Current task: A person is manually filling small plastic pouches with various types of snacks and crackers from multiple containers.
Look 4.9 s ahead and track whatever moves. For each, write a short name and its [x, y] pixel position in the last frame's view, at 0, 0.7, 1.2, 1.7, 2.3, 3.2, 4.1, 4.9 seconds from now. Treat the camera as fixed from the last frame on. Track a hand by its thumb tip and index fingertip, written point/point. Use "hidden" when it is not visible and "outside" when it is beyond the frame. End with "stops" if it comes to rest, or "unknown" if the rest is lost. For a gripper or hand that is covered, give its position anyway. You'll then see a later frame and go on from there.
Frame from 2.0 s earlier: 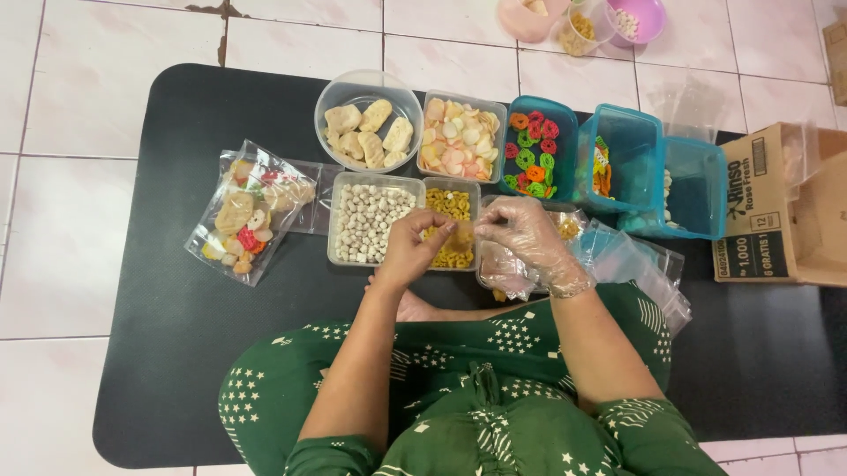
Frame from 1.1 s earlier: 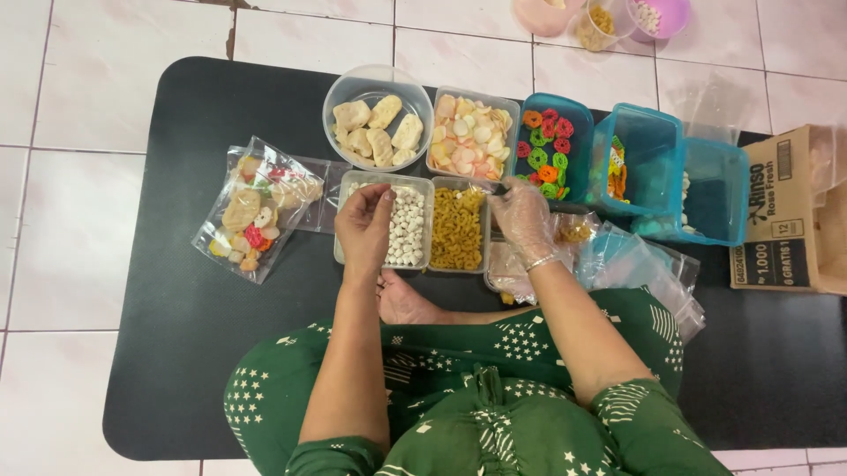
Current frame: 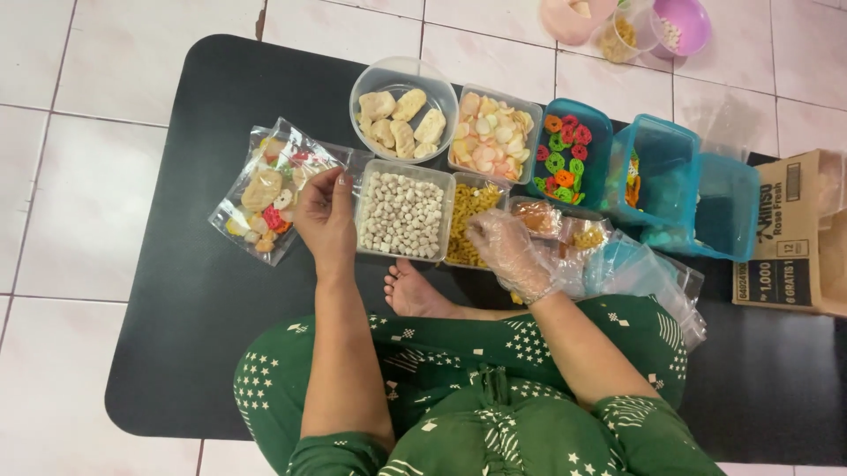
left hand: [342, 176]/[342, 170] [373, 181]/[372, 175] [391, 186]/[392, 179] [403, 185]/[403, 179] [414, 188]/[414, 181] [412, 202]/[412, 195] [419, 208]/[419, 201] [422, 209]/[421, 201]
right hand: [466, 235]/[471, 226] [566, 241]/[566, 235] [525, 261]/[538, 259] [565, 263]/[576, 263] [511, 300]/[520, 301] [496, 283]/[499, 282] [432, 277]/[432, 258] [428, 273]/[430, 269]

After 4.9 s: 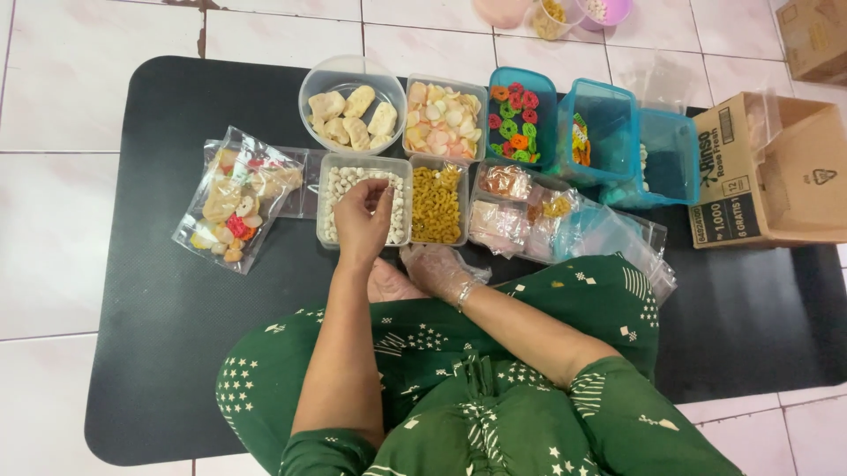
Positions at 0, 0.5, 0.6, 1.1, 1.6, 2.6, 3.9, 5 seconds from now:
left hand: [390, 192]/[388, 184] [390, 193]/[388, 186] [390, 193]/[388, 186] [394, 199]/[389, 192] [401, 212]/[397, 204] [424, 250]/[408, 223] [433, 252]/[409, 228] [428, 251]/[404, 231]
right hand: [411, 262]/[413, 258] [410, 265]/[411, 261] [410, 265]/[410, 261] [432, 232]/[434, 238] [442, 244]/[436, 254] [662, 150]/[680, 137] [532, 202]/[530, 204] [676, 143]/[697, 137]

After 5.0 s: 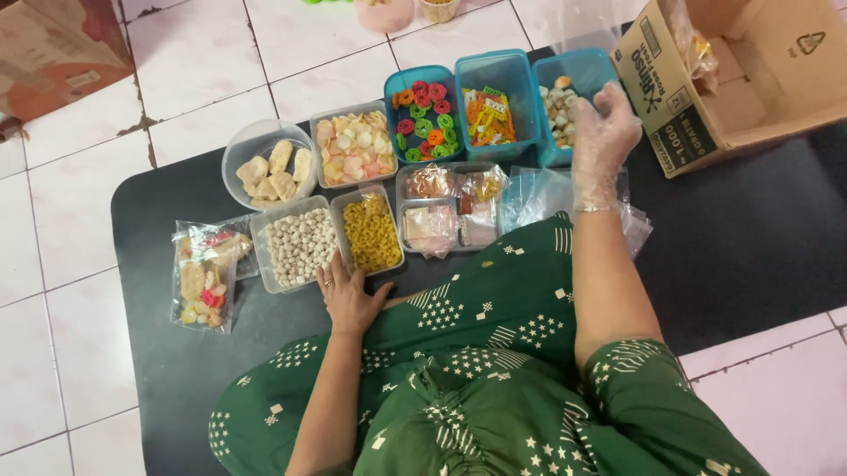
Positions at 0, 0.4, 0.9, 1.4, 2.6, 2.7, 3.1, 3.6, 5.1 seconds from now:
small clear pouch for white round snacks: hidden [478, 231] [478, 231] [471, 230] [445, 235] [428, 258] [403, 276] [410, 281] [394, 281]
left hand: [390, 285]/[364, 274] [390, 284]/[363, 272] [375, 273]/[361, 260] [383, 281]/[375, 274] [413, 287]/[399, 271] [421, 288]/[402, 258] [403, 288]/[407, 292] [422, 286]/[398, 279] [398, 279]/[395, 283]
right hand: [572, 108]/[591, 93] [503, 172]/[504, 168] [483, 207]/[487, 207] [462, 227]/[482, 221] [448, 228]/[455, 230] [433, 252]/[440, 256] [428, 281]/[421, 273] [408, 287]/[426, 288] [398, 294]/[396, 285]

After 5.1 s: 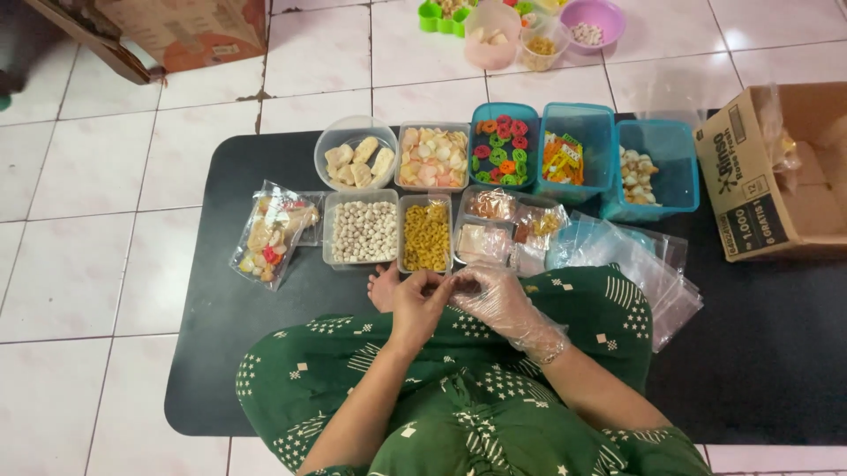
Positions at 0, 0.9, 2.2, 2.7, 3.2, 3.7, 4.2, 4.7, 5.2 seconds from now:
small clear pouch for white round snacks: [451, 282] [452, 284] [464, 285] [460, 287] [446, 284] [451, 292] [432, 277] [404, 251] [384, 250]
left hand: [452, 283]/[448, 287] [452, 296]/[442, 303] [476, 297]/[469, 278] [472, 299]/[461, 278] [462, 291]/[446, 273] [457, 305]/[453, 280] [445, 292]/[431, 270] [415, 265]/[408, 252] [395, 264]/[390, 242]
right hand: [451, 295]/[452, 286] [462, 287]/[459, 285] outside [799, 457]/[799, 462] [712, 358]/[697, 324] [450, 301]/[451, 293] [426, 291]/[428, 283] [398, 259]/[408, 262] [374, 256]/[382, 257]

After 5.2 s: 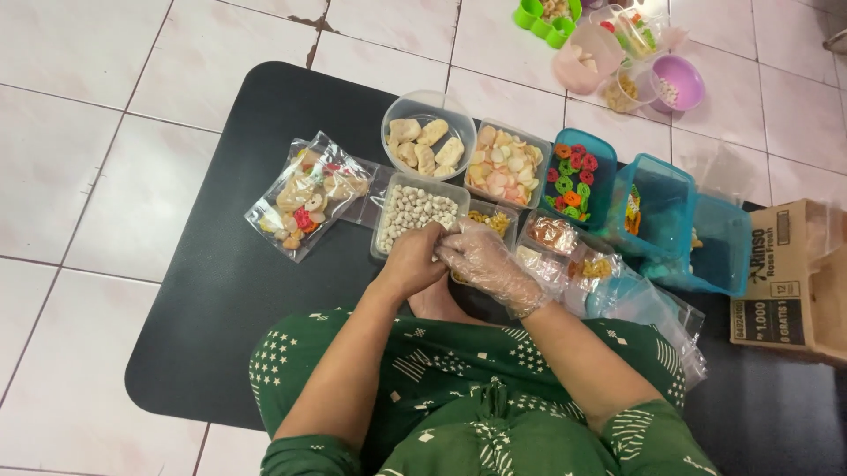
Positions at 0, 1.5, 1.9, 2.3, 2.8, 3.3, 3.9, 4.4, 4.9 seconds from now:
small clear pouch for white round snacks: [441, 246] [423, 224] [421, 221] [404, 217] [418, 226] [402, 219] [418, 226] [407, 218] [408, 222]
left hand: [444, 263]/[443, 237] [429, 238]/[418, 227] [426, 230]/[414, 222] [414, 214]/[401, 209] [423, 234]/[410, 225] [411, 214]/[398, 208] [425, 238]/[411, 228] [418, 219]/[403, 212] [418, 223]/[403, 217]
right hand: [437, 254]/[441, 255] [431, 215]/[422, 205] [438, 221]/[428, 221] [416, 239]/[416, 236] [428, 215]/[426, 204] [412, 264]/[420, 246] [429, 214]/[428, 206] [421, 246]/[413, 233] [423, 225]/[415, 227]

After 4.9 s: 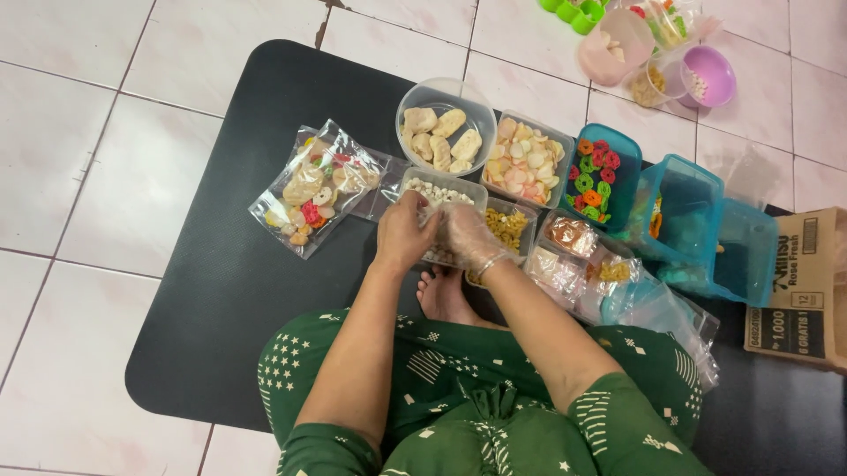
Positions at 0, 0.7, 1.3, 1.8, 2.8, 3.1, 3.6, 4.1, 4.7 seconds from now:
small clear pouch for white round snacks: [429, 214] [441, 220] [432, 213] [433, 211] [446, 218] [444, 217] [448, 220] [471, 203] [465, 218]
left hand: [439, 216]/[424, 209] [447, 231]/[433, 219] [439, 216]/[426, 208] [440, 212]/[426, 206] [456, 234]/[443, 216] [457, 233]/[440, 218] [455, 230]/[442, 213] [455, 217]/[441, 197] [461, 237]/[460, 217]
right hand: [441, 216]/[431, 217] [452, 212]/[440, 208] [447, 233]/[446, 230] [439, 215]/[428, 224] [447, 218]/[441, 207] [439, 211]/[442, 205] [450, 222]/[454, 217] [491, 210]/[493, 206] [484, 218]/[485, 213]

